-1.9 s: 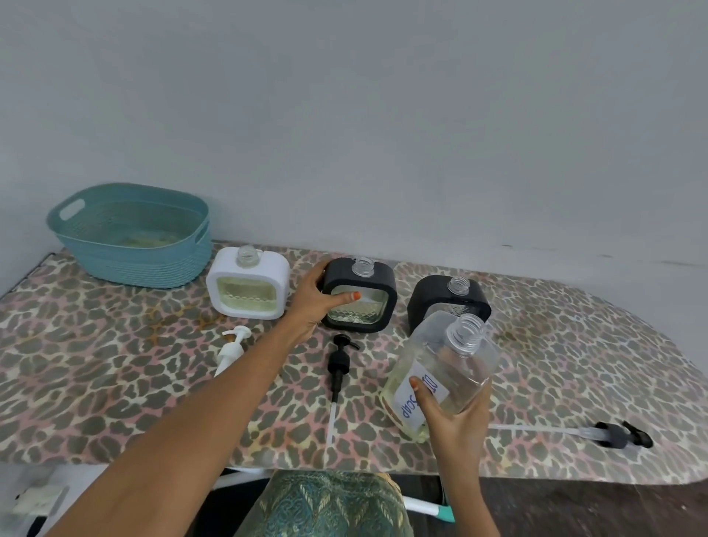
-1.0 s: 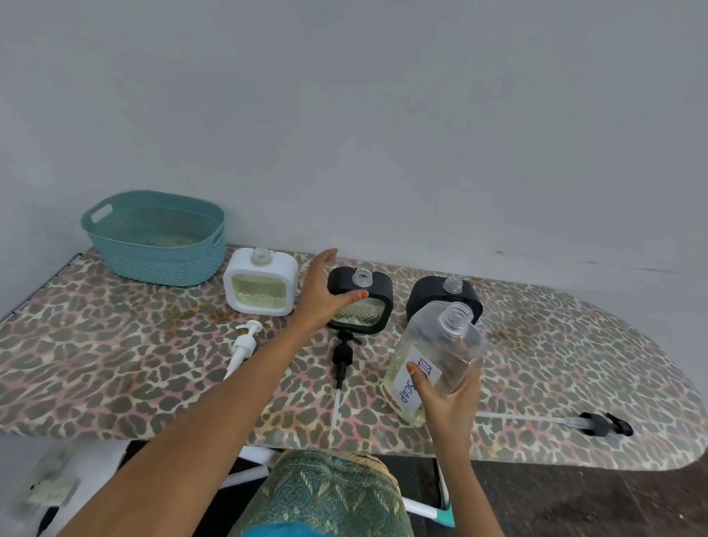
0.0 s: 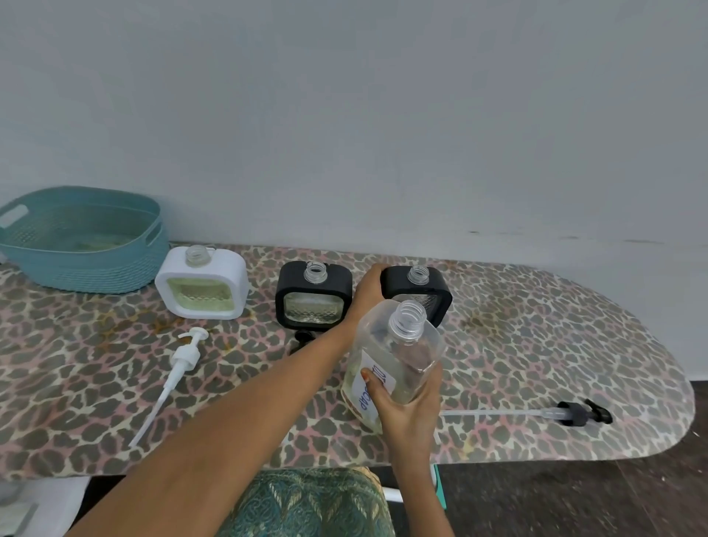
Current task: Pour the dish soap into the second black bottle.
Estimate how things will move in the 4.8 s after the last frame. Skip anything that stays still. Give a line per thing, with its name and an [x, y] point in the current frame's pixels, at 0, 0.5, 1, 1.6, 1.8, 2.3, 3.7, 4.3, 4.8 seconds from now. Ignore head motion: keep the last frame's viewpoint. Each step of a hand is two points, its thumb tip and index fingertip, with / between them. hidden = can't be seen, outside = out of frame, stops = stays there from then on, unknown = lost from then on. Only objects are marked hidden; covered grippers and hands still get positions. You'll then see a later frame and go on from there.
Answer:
clear dish soap bottle: [392, 363] [392, 363] [392, 363] [375, 362] [364, 346] [348, 359] [392, 338] [403, 329] [406, 324]
black square dispenser bottle: [416, 295] [412, 254] [285, 289] [252, 357] [254, 374] [250, 405] [258, 420] stops
left hand: [414, 304]/[398, 276] [405, 264]/[379, 222] [273, 295]/[234, 244] [240, 370]/[216, 326] [241, 387]/[221, 342] [240, 414]/[228, 364] [253, 427]/[238, 378] stops
right hand: [362, 366]/[413, 338] [358, 368]/[410, 340] [362, 377]/[404, 346] [340, 371]/[389, 335] [318, 382]/[383, 304] [334, 390]/[361, 316] [384, 349]/[358, 305] [401, 337]/[370, 297] [393, 330]/[377, 291]

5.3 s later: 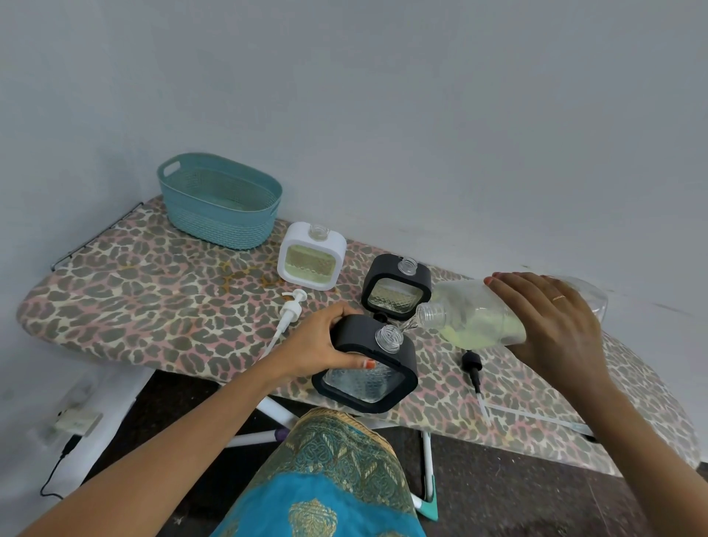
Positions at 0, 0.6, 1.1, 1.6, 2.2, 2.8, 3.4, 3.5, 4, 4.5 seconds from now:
clear dish soap bottle: [510, 311] [514, 309] [517, 308] [519, 308] [520, 307] [523, 305] [525, 305] [525, 305] [527, 303] [530, 302]
right hand: [494, 313]/[492, 280] [507, 315]/[496, 281] [508, 319]/[498, 280] [504, 316]/[500, 278] [505, 317]/[498, 278] [507, 312]/[502, 276] [510, 310]/[503, 273] [512, 310]/[502, 273] [514, 307]/[502, 272] [518, 299]/[506, 269]

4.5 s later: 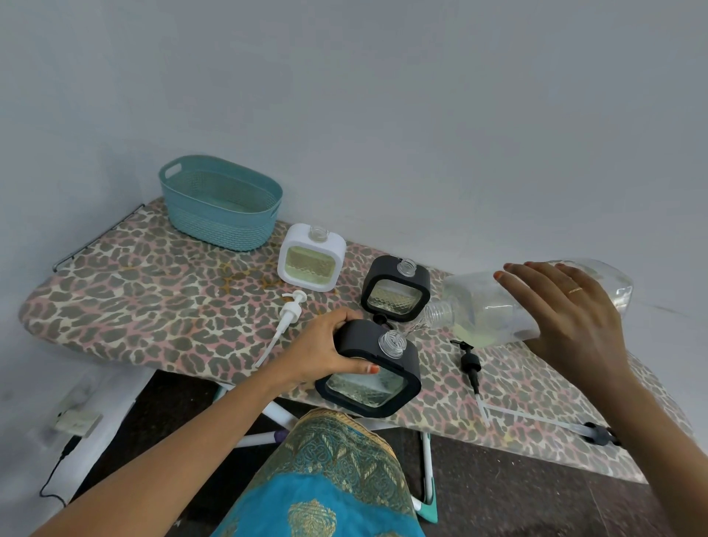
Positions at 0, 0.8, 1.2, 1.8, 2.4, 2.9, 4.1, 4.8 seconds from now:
clear dish soap bottle: [528, 302] [537, 298] [539, 295] [537, 291] [535, 286] [534, 281] [525, 276] [525, 324]
black square dispenser bottle: [370, 369] [372, 369] [374, 370] [375, 371] [375, 372] [375, 371] [378, 373] [403, 370]
left hand: [378, 368]/[368, 330] [379, 368]/[372, 331] [380, 368]/[373, 330] [380, 369]/[373, 331] [381, 371]/[375, 332] [381, 370]/[374, 332] [385, 370]/[376, 333] [408, 366]/[402, 327]
right hand: [516, 299]/[504, 270] [532, 306]/[510, 267] [537, 301]/[511, 263] [533, 298]/[504, 262] [531, 293]/[497, 260] [536, 284]/[493, 259] [521, 271]/[475, 262] [513, 332]/[504, 290]

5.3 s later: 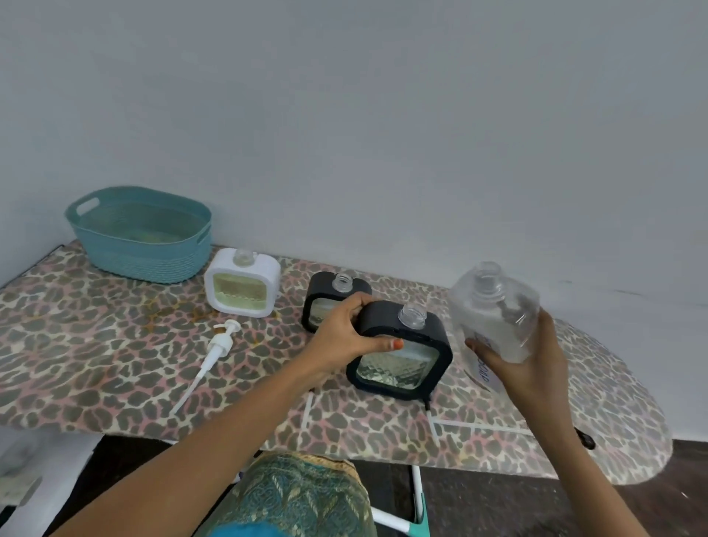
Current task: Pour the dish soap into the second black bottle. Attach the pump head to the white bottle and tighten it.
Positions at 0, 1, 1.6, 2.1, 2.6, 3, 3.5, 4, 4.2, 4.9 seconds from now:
clear dish soap bottle: [493, 323] [518, 318] [512, 325] [502, 333] stops
black square dispenser bottle: [399, 351] [433, 317] stops
white pump head: [220, 345] [220, 345] [220, 345] [220, 345] [220, 345] [220, 345] [220, 345] [220, 343] [223, 342] [262, 192]
left hand: [399, 342]/[387, 308] [430, 313]/[416, 284] [430, 317]/[414, 283] [444, 314]/[424, 269] [347, 293]/[333, 251] [243, 273]/[227, 231] [241, 268]/[227, 236] [243, 271]/[237, 245] stops
right hand: [468, 342]/[512, 300] [508, 316]/[539, 304] [500, 323]/[539, 310] [520, 326]/[564, 311] [401, 313]/[432, 283] [286, 307]/[314, 276] [221, 329]/[242, 307] [211, 338]/[221, 327] [214, 339]/[225, 329] [254, 194]/[269, 181]

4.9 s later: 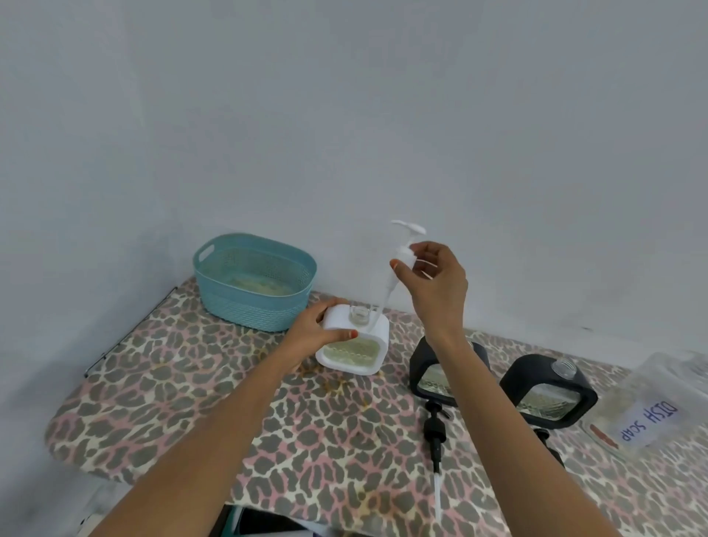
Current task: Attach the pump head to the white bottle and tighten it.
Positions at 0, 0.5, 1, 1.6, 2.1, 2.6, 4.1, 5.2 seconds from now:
white pump head: [404, 258] [380, 252] [375, 254] [359, 307] stops
right hand: [394, 259]/[410, 246] [371, 257]/[386, 241] [368, 260]/[382, 244] [351, 315]/[363, 300] [348, 316]/[361, 296] [358, 315]/[351, 298] [357, 317]/[358, 298] [351, 321]/[357, 292]

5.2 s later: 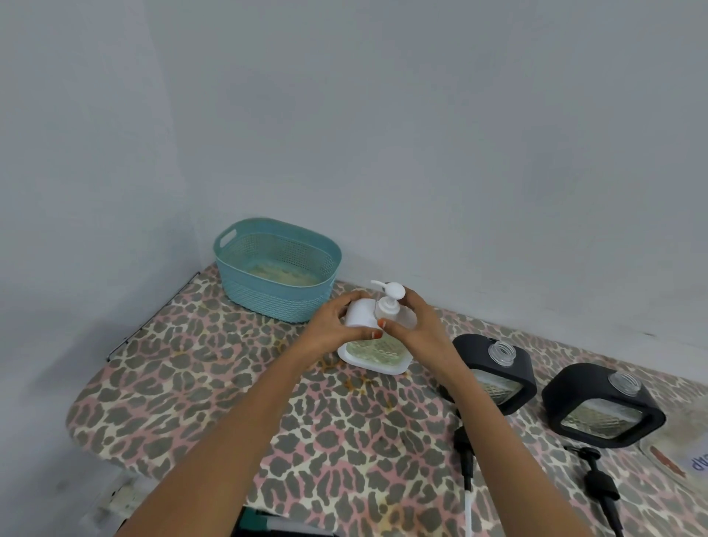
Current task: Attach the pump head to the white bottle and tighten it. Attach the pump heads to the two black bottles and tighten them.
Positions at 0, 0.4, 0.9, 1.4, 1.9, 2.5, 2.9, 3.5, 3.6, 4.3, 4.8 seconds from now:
left hand: [379, 332]/[370, 296] [380, 334]/[370, 297] [380, 332]/[370, 295] [381, 333]/[371, 295] [380, 333]/[370, 293] [379, 333]/[371, 296] [381, 332]/[370, 296] [380, 329]/[369, 291] [380, 331]/[369, 293] [488, 377]/[474, 324] [499, 363]/[487, 327]
right hand: [377, 318]/[385, 286] [370, 309]/[391, 290] [381, 313]/[388, 292] [383, 316]/[380, 290] [374, 310]/[386, 286] [372, 309]/[387, 294] [374, 309]/[391, 297] [407, 318]/[414, 298] [420, 321]/[427, 303] [504, 398]/[513, 388] [463, 426]/[472, 434]

